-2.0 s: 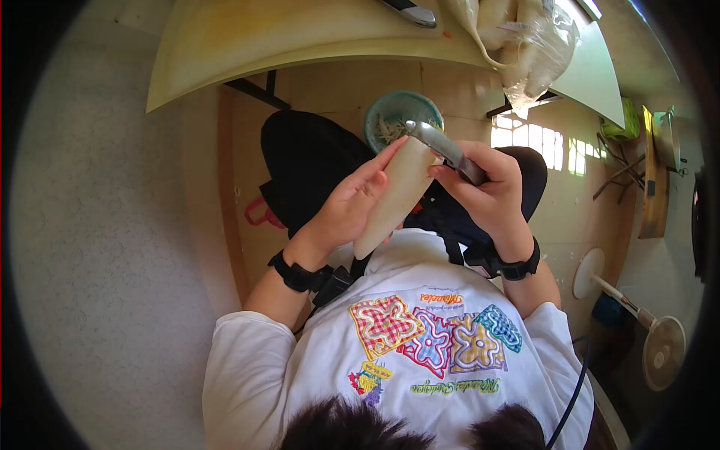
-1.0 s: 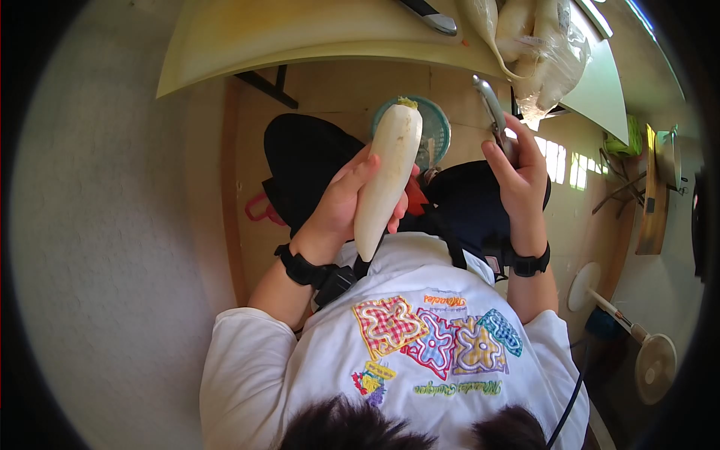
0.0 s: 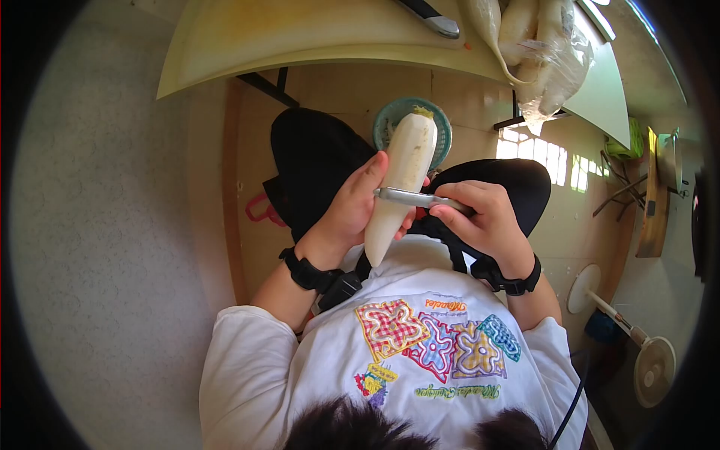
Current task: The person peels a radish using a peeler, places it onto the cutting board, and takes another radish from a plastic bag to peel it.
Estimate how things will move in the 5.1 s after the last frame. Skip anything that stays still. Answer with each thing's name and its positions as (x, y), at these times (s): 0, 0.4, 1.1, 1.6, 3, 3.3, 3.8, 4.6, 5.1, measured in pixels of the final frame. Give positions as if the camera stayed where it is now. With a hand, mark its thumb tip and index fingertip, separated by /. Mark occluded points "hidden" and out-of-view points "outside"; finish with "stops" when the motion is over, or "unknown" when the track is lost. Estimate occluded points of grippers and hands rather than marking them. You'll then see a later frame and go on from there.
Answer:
white radish: (402, 183) (400, 188) (400, 199) (407, 204) (400, 194) (396, 191) (396, 187) (400, 195) (400, 202)
metal peeler: (423, 200) (430, 188) (452, 166) (468, 151) (491, 112) (439, 180) (423, 209) (441, 176) (451, 165)
left hand: (376, 147)/(424, 178) (373, 151)/(420, 182) (378, 163)/(419, 173) (387, 171)/(426, 177) (380, 160)/(415, 164) (373, 155)/(418, 178) (372, 154)/(410, 162) (380, 158)/(412, 163) (383, 167)/(416, 168)
right hand: (434, 212)/(437, 199) (439, 201)/(443, 189) (459, 181)/(466, 173) (475, 165)/(474, 166) (483, 138)/(484, 130) (449, 195)/(453, 187) (434, 220)/(439, 209) (449, 191)/(454, 181) (459, 180)/(464, 175)

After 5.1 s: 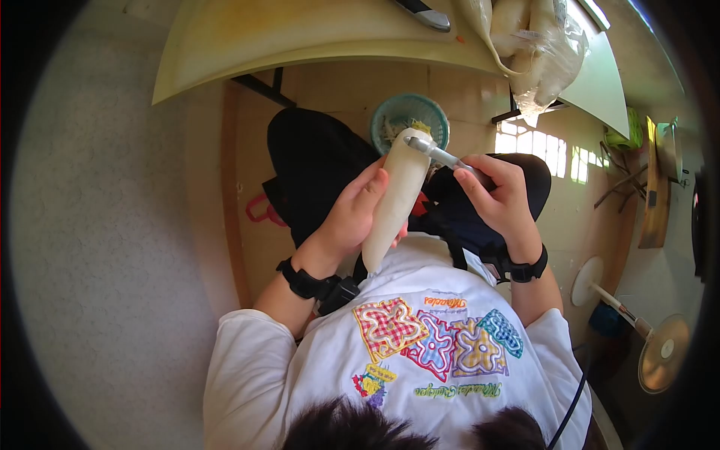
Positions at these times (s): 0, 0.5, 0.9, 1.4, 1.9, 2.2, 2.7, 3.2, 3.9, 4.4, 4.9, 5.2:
white radish: (396, 199) (396, 199) (395, 195) (373, 168) (388, 161) (392, 168) (396, 161) (406, 173) (402, 147) (409, 157) (392, 156) (376, 149)
metal peeler: (448, 160) (474, 130) (478, 137) (459, 143) (450, 168) (452, 168) (454, 175) (456, 182) (482, 173) (491, 133) (459, 134) (459, 125)
left hand: (377, 164)/(412, 164) (376, 167)/(410, 167) (369, 162)/(410, 163) (362, 162)/(392, 131) (393, 159)/(406, 138) (407, 170)/(409, 154) (406, 160)/(415, 155) (406, 170)/(427, 171) (404, 129)/(432, 137) (409, 145)/(436, 149) (396, 139)/(417, 137) (387, 129)/(391, 126)
right hand: (456, 175)/(461, 170) (481, 150)/(478, 150) (487, 133)/(487, 169) (470, 146)/(459, 178) (451, 179)/(462, 177) (458, 181)/(469, 168) (463, 189)/(471, 173) (463, 196)/(463, 175) (492, 188)/(498, 177) (471, 161)/(470, 138) (457, 154)/(471, 148) (458, 144)/(465, 128)

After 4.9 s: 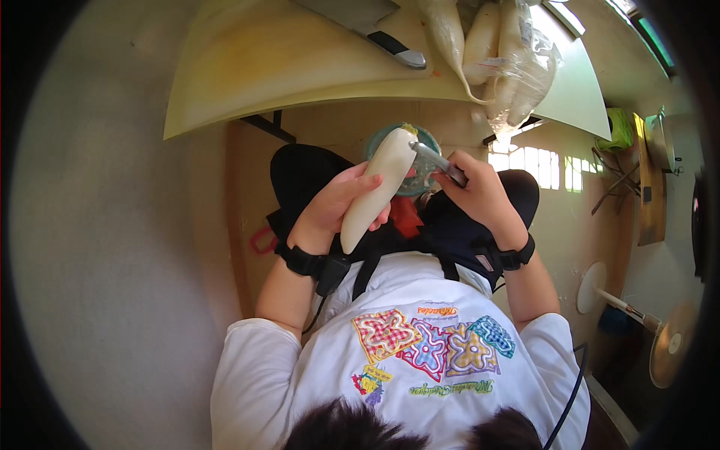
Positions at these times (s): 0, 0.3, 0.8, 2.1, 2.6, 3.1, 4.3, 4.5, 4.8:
white radish: (379, 187) (367, 181) (379, 189) (392, 203) (393, 211) (395, 217) (390, 204) (391, 204) (397, 208)
metal peeler: (439, 162) (439, 153) (437, 173) (416, 216) (429, 191) (439, 176) (441, 154) (455, 142) (445, 141)
left hand: (380, 172)/(401, 168) (374, 163)/(379, 160) (358, 157)/(398, 171) (374, 166)/(413, 200) (376, 176)/(412, 211) (379, 183)/(416, 206) (378, 177)/(403, 192) (386, 180)/(404, 187) (402, 190)/(412, 187)
right hand: (438, 180)/(450, 173) (439, 171)/(445, 155) (437, 191)/(445, 184) (424, 228)/(421, 211) (435, 203)/(438, 189) (445, 189)/(449, 179) (449, 163)/(448, 177) (453, 166)/(447, 170) (426, 173)/(427, 160)

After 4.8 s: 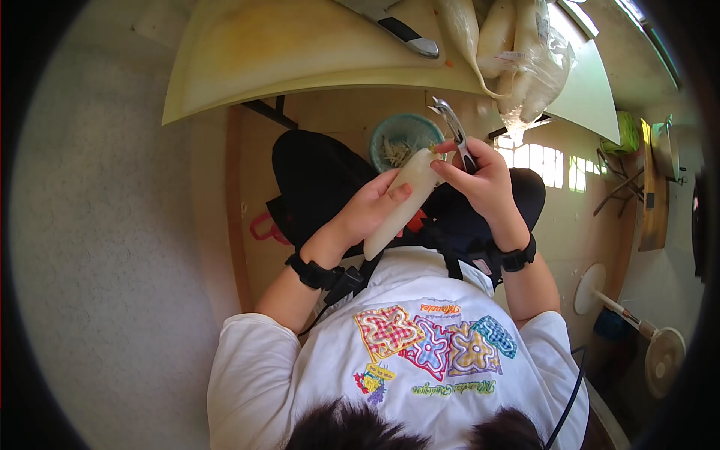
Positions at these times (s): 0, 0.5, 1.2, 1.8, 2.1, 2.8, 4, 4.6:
white radish: (404, 200) (401, 205) (403, 208) (401, 201) (386, 186) (405, 174) (402, 182) (409, 191)
metal peeler: (457, 134) (462, 140) (459, 143) (454, 145) (461, 150) (458, 159) (455, 164) (451, 159)
left hand: (410, 183)/(420, 180) (411, 188)/(418, 182) (414, 194)/(419, 186) (417, 197)/(412, 177) (385, 168)/(400, 168) (384, 156)/(425, 173) (421, 188)/(416, 153) (421, 210)/(416, 171)
right hand: (436, 166)/(438, 153) (443, 167)/(446, 162) (442, 170)/(447, 171) (444, 168)/(448, 167) (452, 175)/(455, 171) (450, 185)/(445, 186) (458, 181)/(462, 168) (454, 173)/(459, 159)

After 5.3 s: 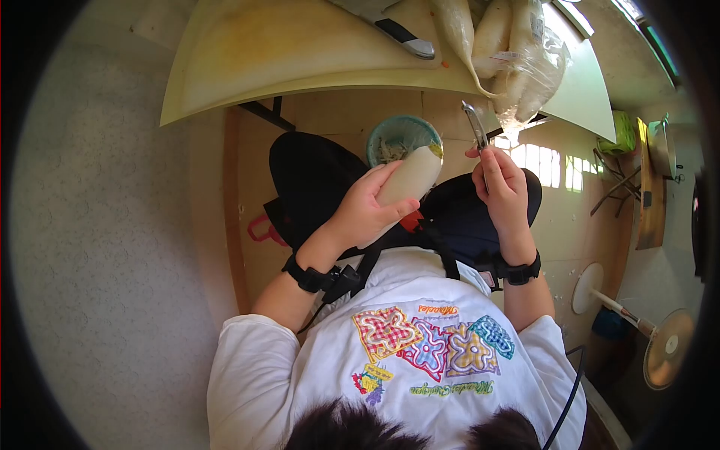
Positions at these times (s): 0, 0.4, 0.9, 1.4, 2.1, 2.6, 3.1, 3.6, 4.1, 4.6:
white radish: (402, 193) (396, 185) (416, 197) (412, 197) (406, 186) (390, 172) (397, 168) (386, 163) (384, 169) (395, 172)
metal peeler: (478, 132) (454, 150) (445, 151) (437, 152) (464, 145) (455, 164) (462, 164) (463, 166) (481, 153) (473, 152)
left hand: (418, 206)/(412, 167) (404, 187)/(411, 162) (423, 211)/(428, 163) (423, 206)/(425, 160) (420, 206)/(419, 157) (397, 183)/(416, 139) (402, 172)/(420, 129) (388, 162)/(410, 121) (377, 151)/(417, 136) (372, 131)/(419, 137)
right hand: (483, 153)/(468, 156) (466, 167)/(451, 177) (444, 181)/(438, 170) (444, 184)/(442, 171) (464, 177)/(457, 166) (457, 183)/(459, 178) (464, 182)/(468, 176) (466, 183)/(470, 175) (468, 174)/(478, 179) (462, 174)/(473, 182)

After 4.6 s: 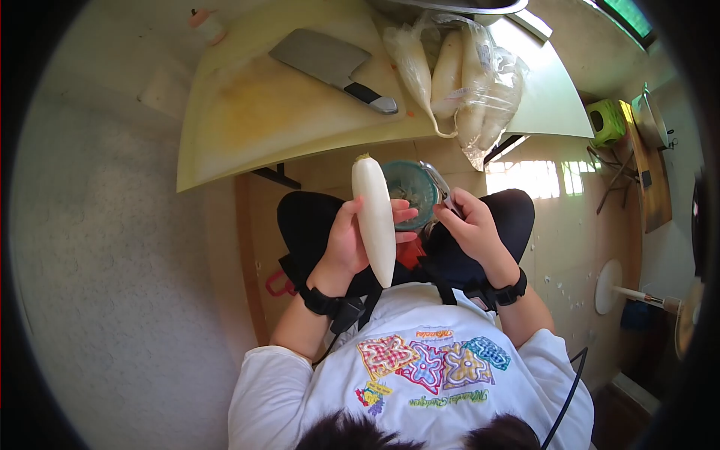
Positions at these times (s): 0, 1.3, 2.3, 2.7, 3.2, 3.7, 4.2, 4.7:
white radish: (375, 219) (375, 218) (380, 223) (383, 227) (387, 236) (388, 240) (392, 247) (383, 240)
metal peeler: (443, 189) (397, 261) (406, 242) (407, 238) (413, 221) (418, 208) (427, 195) (437, 183)
left hand: (348, 189)/(393, 185) (346, 181)/(380, 191) (352, 185)/(391, 198) (355, 189)/(395, 203) (362, 194)/(406, 219) (365, 197)/(408, 223) (373, 207)/(414, 227) (361, 201)/(408, 217)
right hand: (435, 210)/(448, 215) (403, 271)/(408, 260) (411, 252)/(417, 243) (411, 248)/(417, 238) (417, 233)/(426, 224) (420, 224)/(429, 215) (428, 206)/(439, 199) (440, 194)/(449, 202)

